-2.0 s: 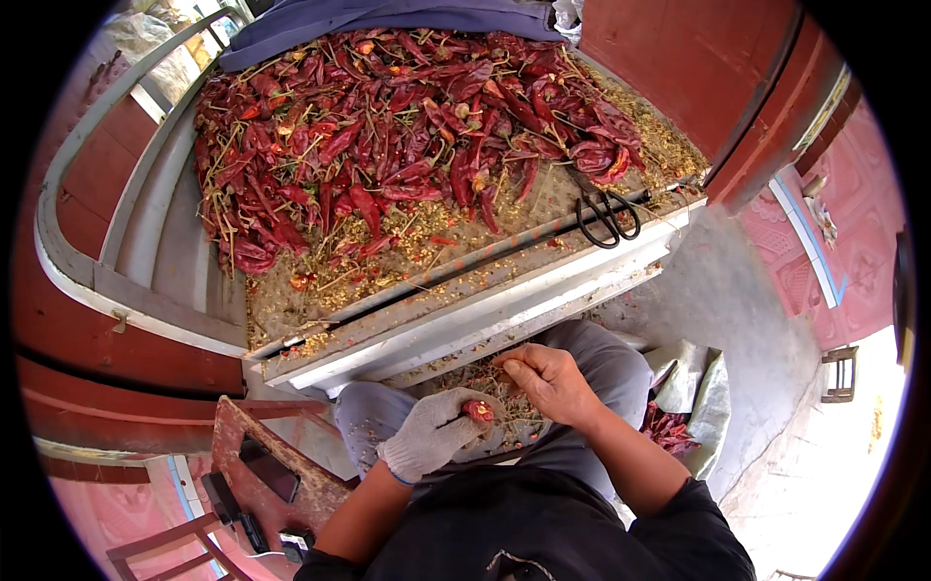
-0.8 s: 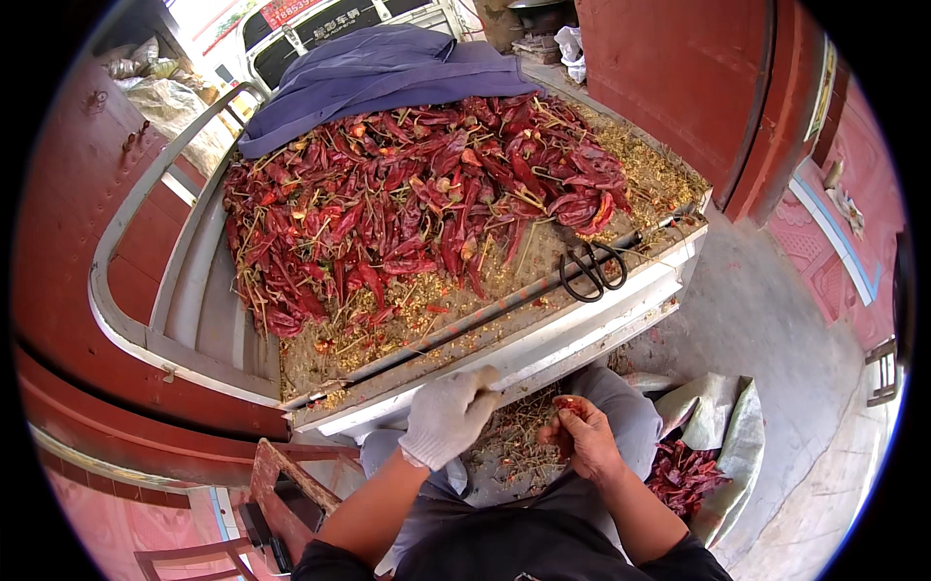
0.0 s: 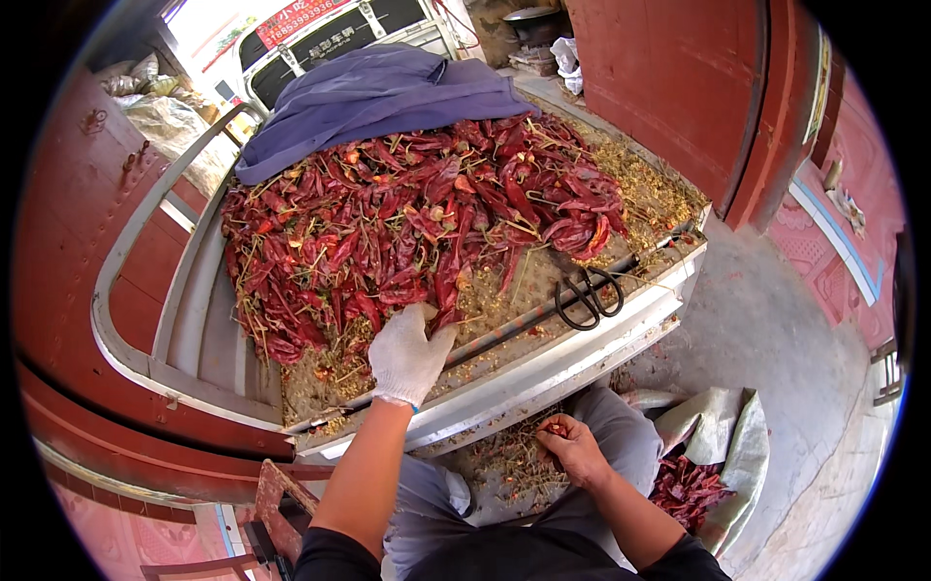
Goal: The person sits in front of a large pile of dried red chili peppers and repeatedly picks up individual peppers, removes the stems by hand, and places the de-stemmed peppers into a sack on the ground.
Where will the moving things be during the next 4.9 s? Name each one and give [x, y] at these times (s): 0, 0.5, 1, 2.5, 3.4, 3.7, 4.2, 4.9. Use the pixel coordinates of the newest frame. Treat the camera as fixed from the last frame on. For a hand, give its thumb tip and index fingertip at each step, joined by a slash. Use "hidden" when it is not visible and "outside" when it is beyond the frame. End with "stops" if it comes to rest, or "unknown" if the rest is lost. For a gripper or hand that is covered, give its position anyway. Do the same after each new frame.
dried red chili pepper: [556, 430] [559, 438] [508, 403] [698, 473] hidden hidden hidden hidden
dried red chili pepper: hidden hidden [486, 399] [694, 475] hidden hidden hidden hidden
long dried red chili pepper: hidden hidden [441, 282] [441, 282] [450, 385] [464, 384] [458, 422] [513, 443]
left hand: [448, 333]/[432, 314] [437, 320]/[431, 313] [468, 418]/[465, 399] [440, 315]/[420, 316] [453, 427]/[443, 422] [438, 388]/[431, 364] [443, 411]/[449, 415] [464, 364]/[457, 334]
right hand: [538, 437]/[538, 434] [539, 443]/[539, 440] [478, 415]/[478, 398] [696, 472]/[706, 458] [450, 376]/[444, 375] [458, 395]/[460, 391] [450, 436]/[467, 425] [502, 460]/[503, 441]

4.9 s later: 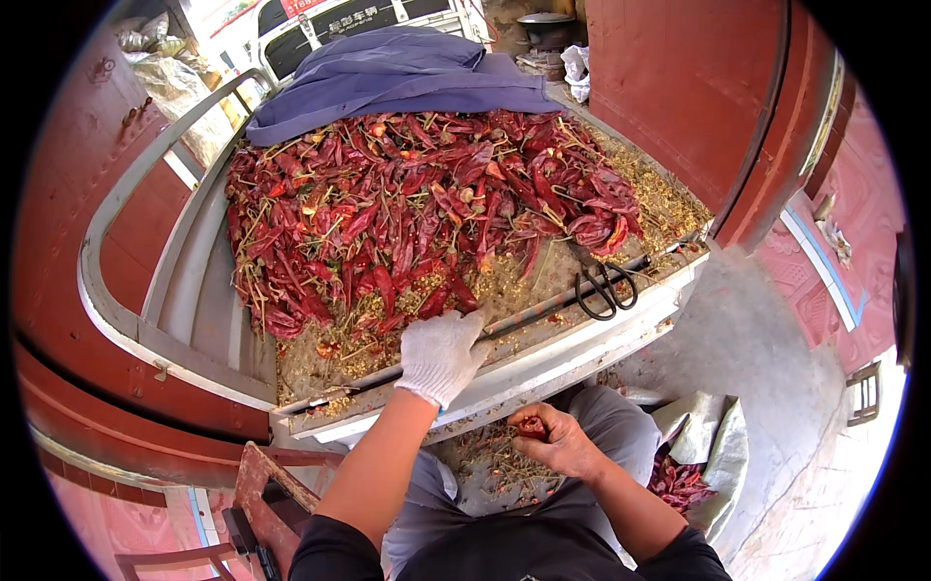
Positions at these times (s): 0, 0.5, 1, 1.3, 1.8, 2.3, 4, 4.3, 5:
long dried red chili pepper: [531, 427] [511, 414] [500, 427] [501, 436] [697, 418] hidden hidden hidden hidden
dried red chili pepper: [433, 302] [494, 413] [488, 422] [483, 426] [695, 417] hidden hidden hidden hidden
dried red chili pepper: hidden [435, 302] [435, 302] [435, 302] [435, 302] [435, 302] [540, 444] [520, 416] [515, 416]
left hand: [480, 347]/[475, 317] [461, 417]/[472, 403] [462, 422]/[467, 415] [451, 410]/[460, 409] [418, 371]/[412, 359] [407, 334]/[397, 334] [406, 333]/[403, 326] [408, 355]/[405, 350] [468, 437]/[472, 429]
right hand: [511, 447]/[513, 427] [494, 419]/[485, 386] [474, 440]/[488, 428] [472, 441]/[480, 434] [679, 427]/[685, 419] [666, 425]/[675, 406] [524, 455]/[521, 451] [496, 425]/[494, 423] [502, 417]/[498, 418]

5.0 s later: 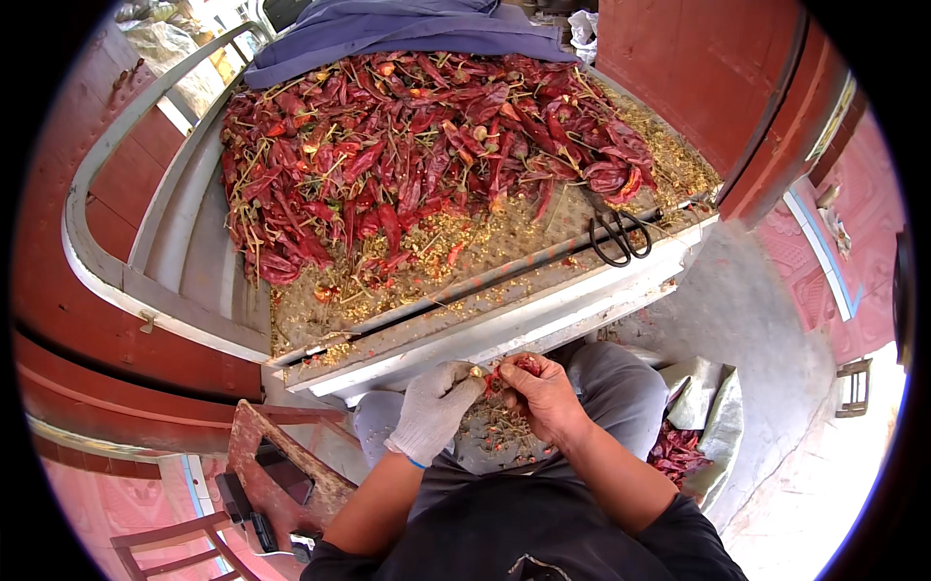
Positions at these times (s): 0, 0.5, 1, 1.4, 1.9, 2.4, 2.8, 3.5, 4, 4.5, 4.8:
dried red chili pepper: hidden hidden hidden [475, 346] [474, 376] [454, 294] [403, 252] [492, 322] [454, 309] hidden hidden
left hand: [473, 388]/[475, 380] [376, 297]/[368, 286] [358, 245]/[352, 248] [458, 368]/[451, 362] [455, 367]/[462, 370] [455, 396]/[450, 373] [407, 385]/[408, 369] [334, 286]/[333, 284] [398, 342]/[405, 341] [377, 277]/[355, 281] [357, 273]/[344, 279]
right hand: [508, 366]/[504, 368] [698, 428]/[704, 425] [682, 392]/[683, 382] [478, 338]/[471, 326] [470, 391]/[476, 382] [439, 308]/[442, 290] [396, 260]/[397, 249] [473, 333]/[470, 324] [428, 315]/[426, 311] [704, 398]/[707, 403] [700, 438]/[715, 426]

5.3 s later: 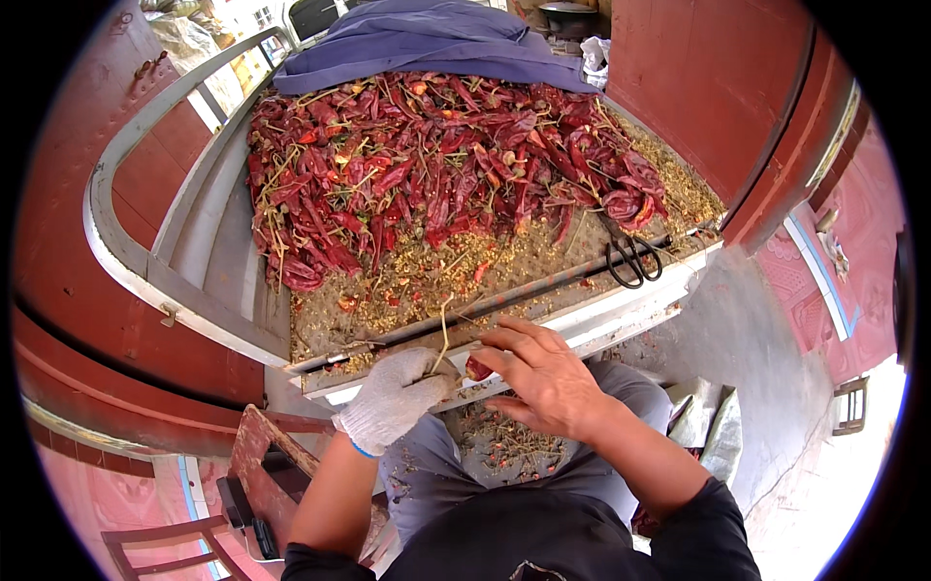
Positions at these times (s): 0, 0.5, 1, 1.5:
dried red chili pepper: [477, 367] [523, 403] [508, 417] [505, 434]
left hand: [441, 383]/[445, 385] [462, 398]/[459, 365] [495, 435]/[485, 430] [501, 439]/[500, 447]
right hand: [504, 393]/[492, 358] [523, 415]/[522, 399] [505, 434]/[507, 426] [510, 426]/[509, 449]

